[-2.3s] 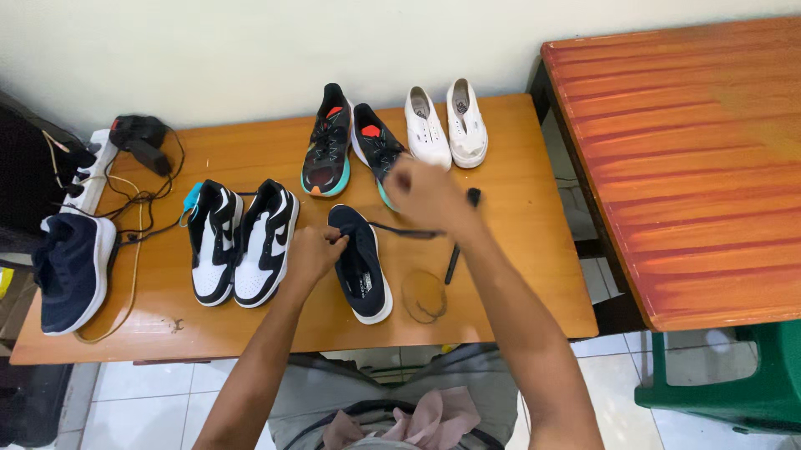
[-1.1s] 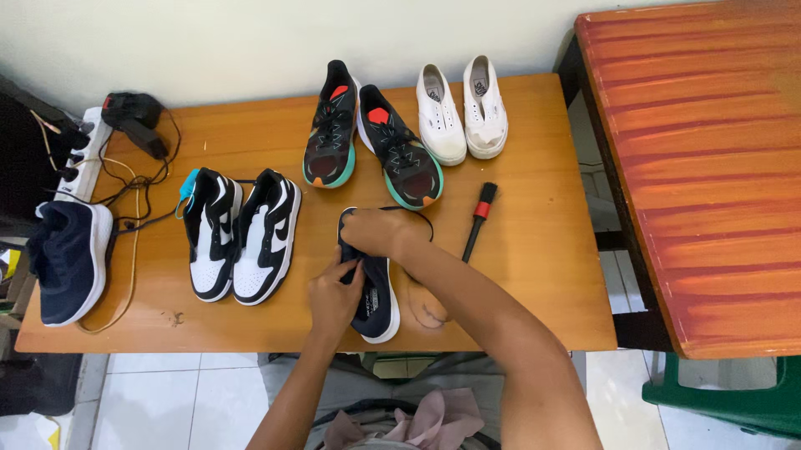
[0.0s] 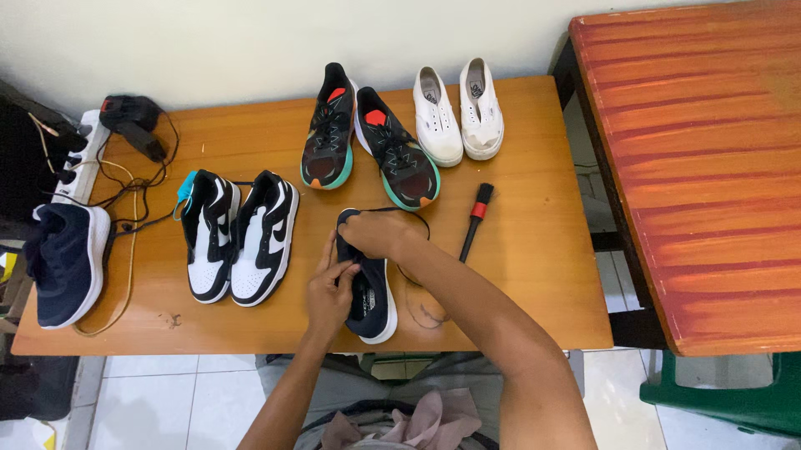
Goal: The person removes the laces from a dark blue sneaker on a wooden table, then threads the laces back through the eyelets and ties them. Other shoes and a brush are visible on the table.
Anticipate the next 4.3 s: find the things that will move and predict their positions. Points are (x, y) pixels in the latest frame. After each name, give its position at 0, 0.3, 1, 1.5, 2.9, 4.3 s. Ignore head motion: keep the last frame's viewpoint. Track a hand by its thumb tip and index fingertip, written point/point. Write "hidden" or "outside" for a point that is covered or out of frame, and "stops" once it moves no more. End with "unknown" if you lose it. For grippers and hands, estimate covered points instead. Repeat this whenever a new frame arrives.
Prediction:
dark blue shoelace: (403, 214) (393, 257) (356, 230) (338, 221) (280, 121) (354, 213)
left hand: (356, 267)/(355, 260) (358, 263)/(356, 258) (324, 218)/(334, 216) (306, 190)/(318, 189) outside (308, 203)/(306, 188)
right hand: (366, 244)/(354, 235) (374, 225)/(368, 221) (358, 244)/(366, 239) (358, 189)/(354, 187) outside (394, 235)/(382, 219)

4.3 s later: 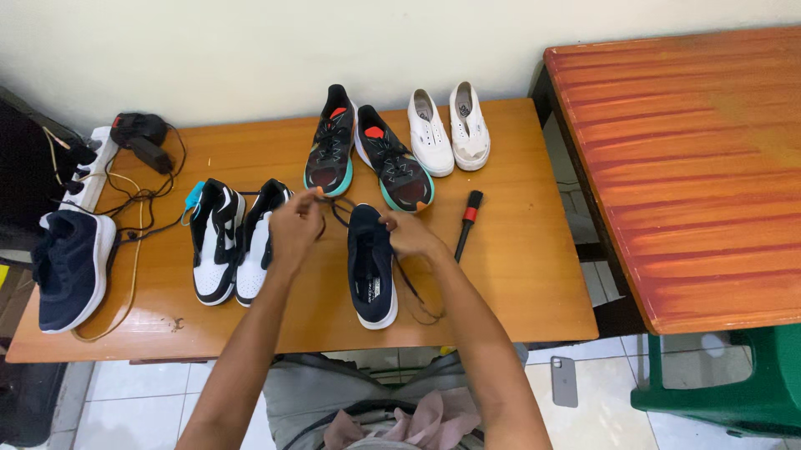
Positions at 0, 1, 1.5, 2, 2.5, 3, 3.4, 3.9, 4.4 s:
dark blue shoelace: (357, 215) (367, 234) (370, 241) (371, 239) (378, 219) (363, 211) (368, 208) (385, 220) (380, 239)
left hand: (314, 204)/(313, 190) (341, 237)/(343, 222) (361, 245)/(361, 238) (374, 241)/(371, 232) (373, 214)/(372, 204) (332, 202)/(331, 194) (337, 189)/(333, 181) (371, 235)/(359, 233) (381, 257)/(375, 238)
right hand: (394, 237)/(382, 222) (370, 238)/(373, 227) (386, 243)/(382, 238) (384, 240)/(385, 234) (391, 225)/(394, 220) (452, 223)/(454, 217) (478, 232)/(479, 226) (397, 233)/(394, 224) (391, 238)/(389, 231)

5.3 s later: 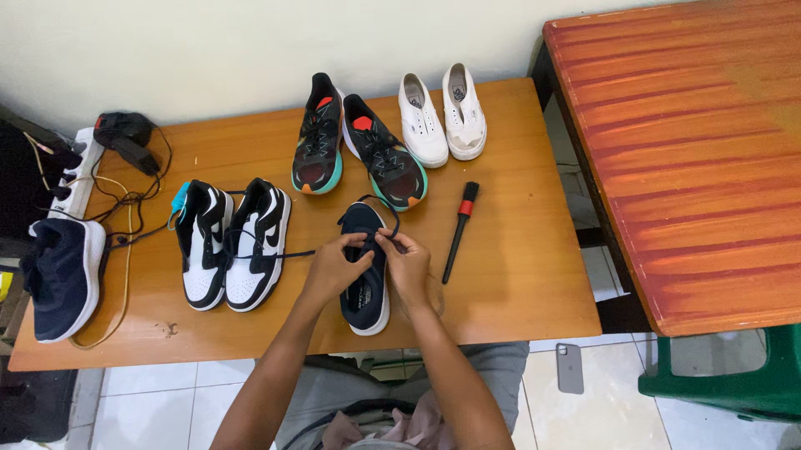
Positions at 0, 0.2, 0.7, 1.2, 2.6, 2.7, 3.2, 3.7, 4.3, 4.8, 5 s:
dark blue sneaker with white sole: (363, 269) (363, 269) (363, 269) (363, 269) (362, 270) (364, 270) (351, 270) (358, 274) (361, 286) stops
dark blue shoelace: (372, 238) (372, 237) (371, 236) (371, 239) (362, 239) (363, 240) (353, 259) (357, 258) (323, 265) (331, 274) (331, 290)
left hand: (371, 255)/(363, 235) (371, 256)/(363, 236) (371, 256)/(363, 235) (369, 253)/(363, 238) (369, 254)/(366, 244) (371, 253)/(369, 239) (346, 269)/(342, 248) (358, 270)/(345, 252) (363, 284)/(364, 279) (342, 319)/(338, 311) (305, 331)/(298, 320)
right hand: (380, 238)/(380, 231) (380, 239)/(379, 232) (375, 237)/(374, 231) (379, 239)/(377, 234) (369, 239)/(368, 233) (372, 239)/(371, 233) (361, 266)/(361, 259) (388, 217)/(384, 213) (335, 225)/(322, 230) (342, 229)/(330, 212) (346, 227)/(336, 210)

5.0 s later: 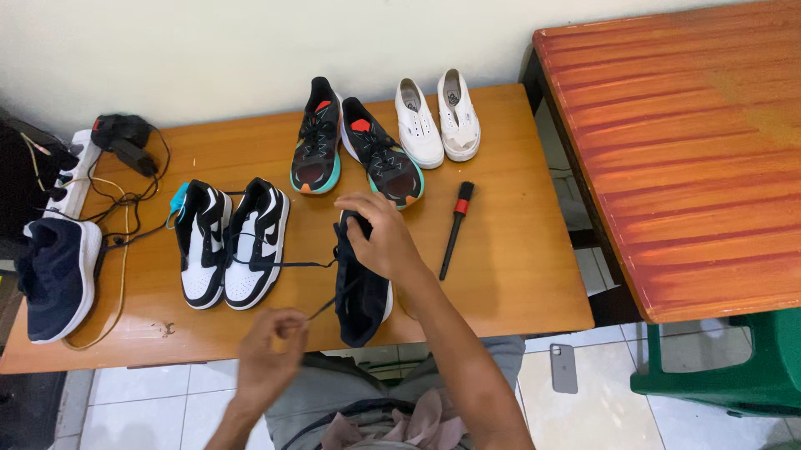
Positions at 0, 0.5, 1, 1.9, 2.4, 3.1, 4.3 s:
dark blue shoelace: (333, 284) (326, 295) (296, 304) (325, 267) (342, 275) (329, 291) (350, 265)
left hand: (308, 324)/(301, 313) (271, 335)/(280, 320) (148, 369)/(161, 359) (329, 313)/(320, 293) (371, 282)/(366, 277) (364, 304)/(361, 293) (357, 271)/(342, 243)
right hand: (349, 222)/(340, 205) (354, 222)/(346, 206) (365, 219)/(356, 203) (361, 224)/(352, 212) (363, 222)/(355, 210) (364, 223)/(355, 212) (370, 263)/(374, 262)

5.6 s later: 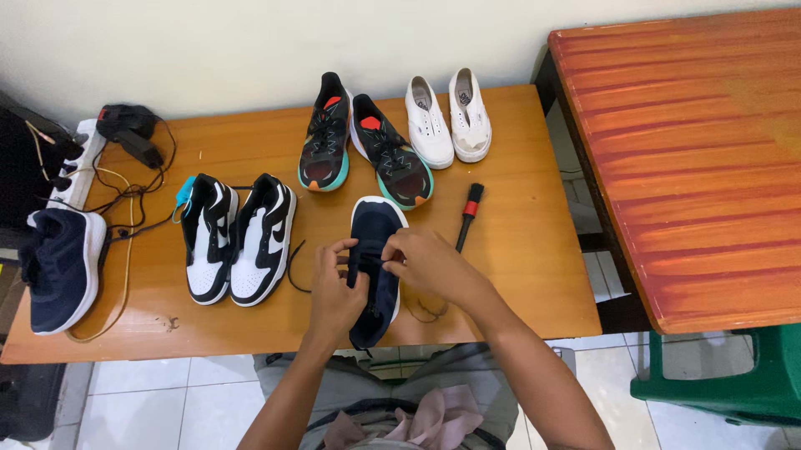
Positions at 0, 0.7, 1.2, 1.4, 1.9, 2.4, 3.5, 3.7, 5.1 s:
dark blue sneaker with white sole: (374, 269) (375, 267) (377, 267) (374, 267) (371, 271) (374, 276) (369, 248) (369, 246) (380, 264)
dark blue shoelace: (363, 260) (369, 256) (373, 260) (369, 259) (365, 264) (359, 272) (347, 261) stops
left hand: (363, 269)/(352, 242) (363, 267)/(353, 240) (374, 271)/(376, 259) (373, 271)/(377, 258) (369, 271)/(366, 266) (367, 286)/(370, 275) (355, 258)/(352, 250) (347, 262)/(351, 252) (343, 238)/(339, 257)
right hand: (385, 267)/(388, 259) (387, 257)/(392, 244) (386, 256)/(395, 255) (381, 258)/(392, 260) (371, 269)/(382, 266) (380, 240)/(388, 221) (391, 195)/(377, 168) (388, 198)/(375, 170) (379, 233)/(378, 222)

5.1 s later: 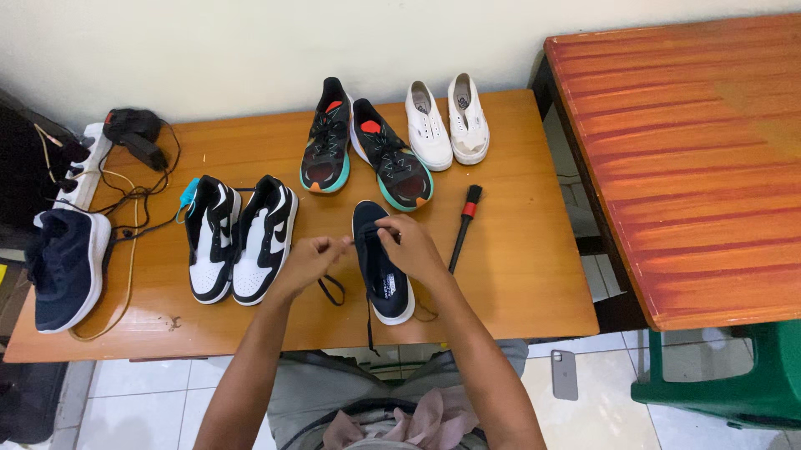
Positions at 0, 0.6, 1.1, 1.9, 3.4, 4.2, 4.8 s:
dark blue shoelace: (349, 256) (341, 205) (337, 202) (344, 182) (347, 241) stops
left hand: (345, 239)/(341, 258) (342, 212)/(340, 197) (333, 204)/(330, 189) (235, 218)/(236, 213) (351, 247)/(350, 244) (343, 255)/(341, 251) (342, 252)/(341, 249)
right hand: (381, 234)/(380, 224) (348, 195)/(348, 191) (339, 201)/(338, 194) (386, 173)/(386, 164) (367, 260)/(368, 251) (363, 263)/(364, 256) (361, 264)/(362, 256)

